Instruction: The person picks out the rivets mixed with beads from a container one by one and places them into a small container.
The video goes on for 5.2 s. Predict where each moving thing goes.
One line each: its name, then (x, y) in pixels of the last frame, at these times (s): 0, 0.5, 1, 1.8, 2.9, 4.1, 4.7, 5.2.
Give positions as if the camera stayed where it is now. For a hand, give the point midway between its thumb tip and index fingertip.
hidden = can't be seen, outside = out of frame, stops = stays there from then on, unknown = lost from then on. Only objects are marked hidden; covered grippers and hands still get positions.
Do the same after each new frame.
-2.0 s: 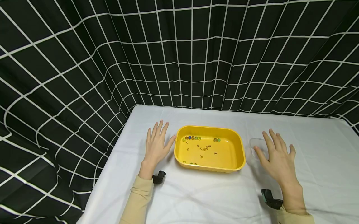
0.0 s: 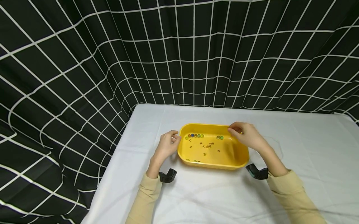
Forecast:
right hand: (232, 130) (226, 137) (224, 140) (223, 143) (221, 148) (223, 151) (224, 149) (225, 146)

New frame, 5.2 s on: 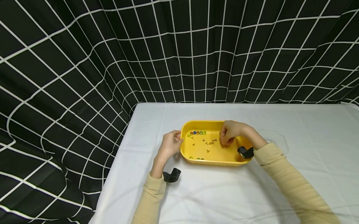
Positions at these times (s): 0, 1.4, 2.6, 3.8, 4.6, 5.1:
right hand: (228, 143) (243, 136) (262, 137) (270, 140) stops

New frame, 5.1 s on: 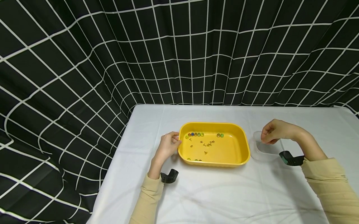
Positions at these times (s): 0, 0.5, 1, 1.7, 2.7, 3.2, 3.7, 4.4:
right hand: (265, 141) (263, 139) (256, 137) (247, 136) (234, 137) (228, 139) (225, 139) (220, 140)

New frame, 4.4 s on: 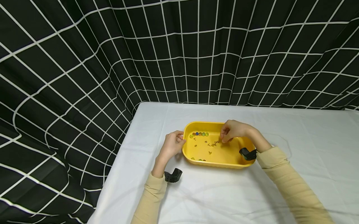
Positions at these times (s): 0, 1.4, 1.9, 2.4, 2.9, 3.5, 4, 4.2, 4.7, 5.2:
right hand: (226, 140) (222, 142) (222, 143) (222, 143) (222, 144) (225, 143) (227, 143) (228, 142) (231, 140) (234, 138)

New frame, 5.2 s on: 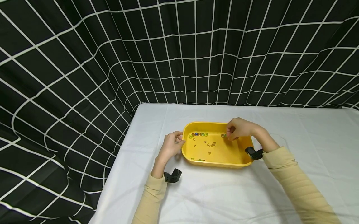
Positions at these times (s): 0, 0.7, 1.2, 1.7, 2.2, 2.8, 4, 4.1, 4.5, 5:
right hand: (233, 138) (239, 137) (246, 136) (251, 136) (257, 137) (263, 138) (271, 142) stops

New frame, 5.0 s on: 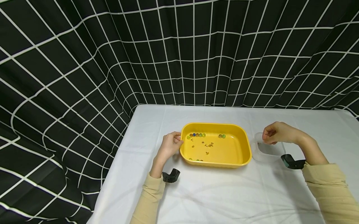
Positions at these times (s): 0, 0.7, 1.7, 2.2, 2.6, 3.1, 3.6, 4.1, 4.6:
right hand: (268, 142) (262, 138) (250, 136) (244, 135) (240, 135) (235, 136) (231, 136) (228, 137) (224, 138)

